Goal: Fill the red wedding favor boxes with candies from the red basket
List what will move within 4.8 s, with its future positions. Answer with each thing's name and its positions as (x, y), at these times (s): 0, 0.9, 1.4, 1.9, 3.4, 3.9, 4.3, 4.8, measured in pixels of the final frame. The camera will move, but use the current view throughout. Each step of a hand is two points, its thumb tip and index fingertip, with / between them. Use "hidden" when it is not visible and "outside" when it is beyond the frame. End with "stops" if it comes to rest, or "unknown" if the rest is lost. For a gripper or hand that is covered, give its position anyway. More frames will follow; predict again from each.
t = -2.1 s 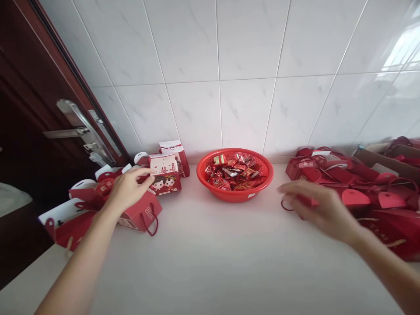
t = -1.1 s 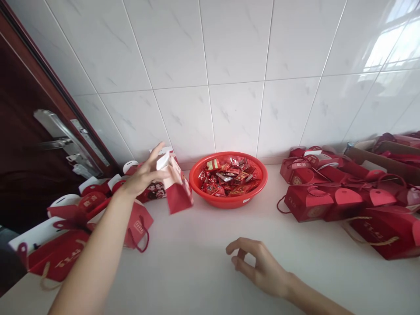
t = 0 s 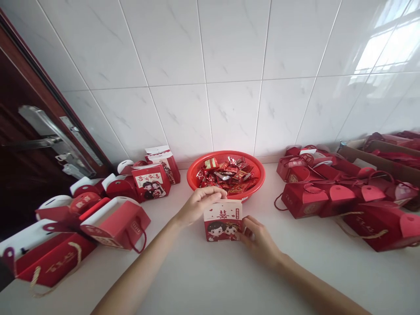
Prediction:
shiny red candy packet with gold lettering: hidden hidden hidden (218, 162) (226, 172) (227, 173) (229, 169) (226, 168)
left hand: (224, 192)/(226, 199) (214, 178)/(219, 179) (226, 171)/(221, 169) (219, 158)/(219, 162) (226, 178)/(225, 162) (223, 165)/(228, 171) (227, 169)/(228, 171) (221, 170)/(223, 164)
right hand: (237, 232)/(241, 236) (236, 235)/(236, 233) (246, 224)/(242, 220) (242, 193)/(240, 197) (227, 166)/(226, 171) (230, 165)/(230, 170) (234, 163)/(237, 167) (230, 172)/(233, 166)

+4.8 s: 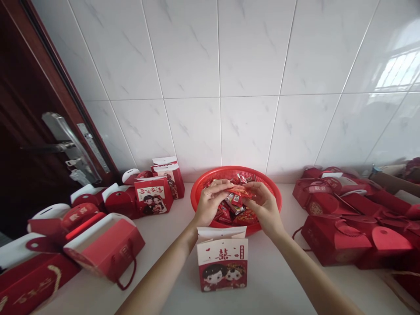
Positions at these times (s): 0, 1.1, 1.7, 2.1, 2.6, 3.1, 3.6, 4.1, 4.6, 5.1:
shiny red candy packet with gold lettering: (238, 190) (239, 191) (239, 190) (240, 192) (237, 192) (238, 194) (241, 195) (264, 186) (271, 182) (267, 184)
left hand: (231, 191)/(234, 184) (229, 195)/(229, 198) (230, 196)/(230, 199) (230, 195)/(230, 198) (230, 195)/(230, 196) (238, 194)/(237, 195) (238, 192)/(235, 193) (231, 195)/(232, 194) (231, 183)/(231, 181) (218, 182)/(220, 175)
right hand: (242, 195)/(246, 187) (240, 201)/(244, 185) (242, 202)/(245, 184) (243, 202)/(244, 184) (241, 201)/(243, 189) (243, 191)/(242, 196) (246, 188)/(244, 197) (258, 183)/(260, 183) stops

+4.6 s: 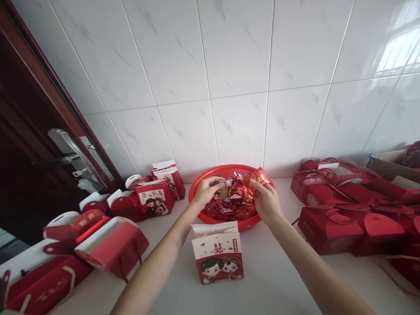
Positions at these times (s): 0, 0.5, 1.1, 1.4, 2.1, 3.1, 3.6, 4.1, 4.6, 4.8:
shiny red candy packet with gold lettering: (261, 179) (258, 181) (256, 181) (252, 182) (251, 183) (255, 184) (257, 182) stops
dark red candy packet with round white label: (236, 194) (236, 194) (230, 192) (226, 181) (233, 187) (241, 191) (244, 189) stops
left hand: (225, 183)/(226, 181) (214, 183)/(216, 176) (228, 195)/(232, 194) (219, 178)/(223, 175) (219, 204)/(228, 197) (220, 187)/(220, 187) (228, 223)/(236, 211) unknown
right hand: (249, 179)/(250, 179) (250, 179)/(251, 181) (251, 179)/(253, 184) (247, 180)/(248, 183) (242, 184)/(243, 181) (246, 181)/(245, 180) stops

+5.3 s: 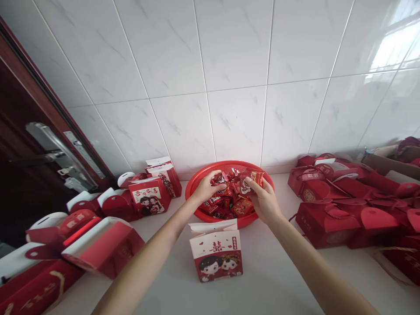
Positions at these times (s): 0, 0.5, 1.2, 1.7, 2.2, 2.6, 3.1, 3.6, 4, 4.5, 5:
shiny red candy packet with gold lettering: (256, 179) (256, 178) (254, 178) (267, 168) (268, 167) (261, 173) (248, 188) (252, 195) (245, 200) (262, 190) (255, 196)
dark red candy packet with round white label: (245, 186) (246, 185) (243, 187) (257, 179) (259, 177) (258, 180) (245, 199) (249, 210) (242, 215) (258, 203) (254, 206)
red candy packet with black and white label: (219, 179) (218, 178) (219, 177) (240, 169) (253, 168) (247, 176) (233, 197) (235, 214) (230, 220) (244, 205) (241, 208)
small gold wrapped candy: hidden hidden hidden hidden (226, 200) (209, 183) (196, 199) (189, 213) (189, 216) (202, 201) (201, 203)
left hand: (227, 184)/(224, 171) (224, 181)/(223, 170) (227, 178)/(224, 171) (235, 165)/(239, 165) (225, 203)/(228, 206) (220, 180)/(222, 181) (213, 198)/(212, 187) (211, 209)/(211, 182) (216, 211)/(216, 197) (213, 211)/(208, 195) (208, 207)/(212, 193)
right hand: (246, 177)/(246, 175) (245, 176)/(246, 176) (243, 178)/(242, 176) (256, 169)/(255, 168) (259, 165)/(255, 168) (258, 164)/(252, 166) (245, 184)/(239, 188) (247, 195)/(244, 201) (238, 203)/(237, 209) (256, 188)/(247, 188) (252, 192)/(241, 193)

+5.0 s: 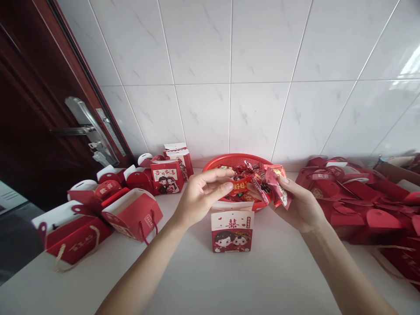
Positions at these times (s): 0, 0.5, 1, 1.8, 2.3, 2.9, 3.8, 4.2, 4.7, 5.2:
red and white favor box with cartoon couple: (232, 228) (232, 227) (237, 230) (241, 228) (240, 224) stops
shiny red candy packet with gold lettering: (277, 179) (277, 182) (274, 184) (272, 183) (266, 183) (282, 188) (273, 193) (272, 195) (275, 194) (278, 185)
dark red candy packet with round white label: (276, 188) (274, 193) (268, 199) (259, 197) (246, 189) (240, 181) (241, 178) (242, 180) stops
red candy packet with black and white label: (262, 189) (261, 199) (256, 206) (267, 207) (255, 200) (276, 205) (261, 208) (261, 211) (263, 208) (264, 193)
left hand: (235, 184)/(236, 174) (223, 206)/(232, 209) (230, 221)/(237, 206) (233, 216)/(243, 201) (247, 192)/(247, 192) (235, 181)/(231, 186) (233, 178)/(232, 191) (237, 182)/(239, 179) (240, 182)/(242, 178) (236, 181)/(236, 179)
right hand: (275, 175)/(263, 177) (273, 184)/(272, 193) (265, 192)/(271, 200) (256, 192)/(254, 186) (252, 188)/(250, 184) (274, 180)/(262, 180) (265, 195)/(249, 179) (265, 204)/(261, 197) (266, 200)/(255, 185) (268, 181)/(263, 178)

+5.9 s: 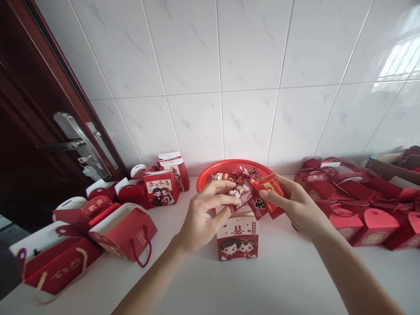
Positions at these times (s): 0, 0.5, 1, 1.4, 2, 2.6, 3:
shiny red candy packet with gold lettering: (270, 193) (271, 193) (275, 201) (269, 206) (265, 208) (266, 204) (263, 196)
dark red candy packet with round white label: (241, 193) (241, 193) (233, 195) (240, 201) (241, 207) hidden hidden
red candy packet with black and white label: (258, 205) (258, 205) (265, 218) (260, 220) (256, 216) (256, 218) (248, 205)
left hand: (228, 203)/(241, 206) (237, 204)/(239, 200) (228, 190)/(227, 192) (230, 193)/(231, 186) (227, 215)/(240, 205) (228, 219)/(235, 203) (229, 219)/(234, 206)
right hand: (259, 189)/(256, 187) (261, 189)/(255, 184) (264, 208)/(264, 206) (255, 211)/(248, 203) (257, 213)/(250, 213) (254, 211)/(254, 211) (254, 194)/(250, 194)

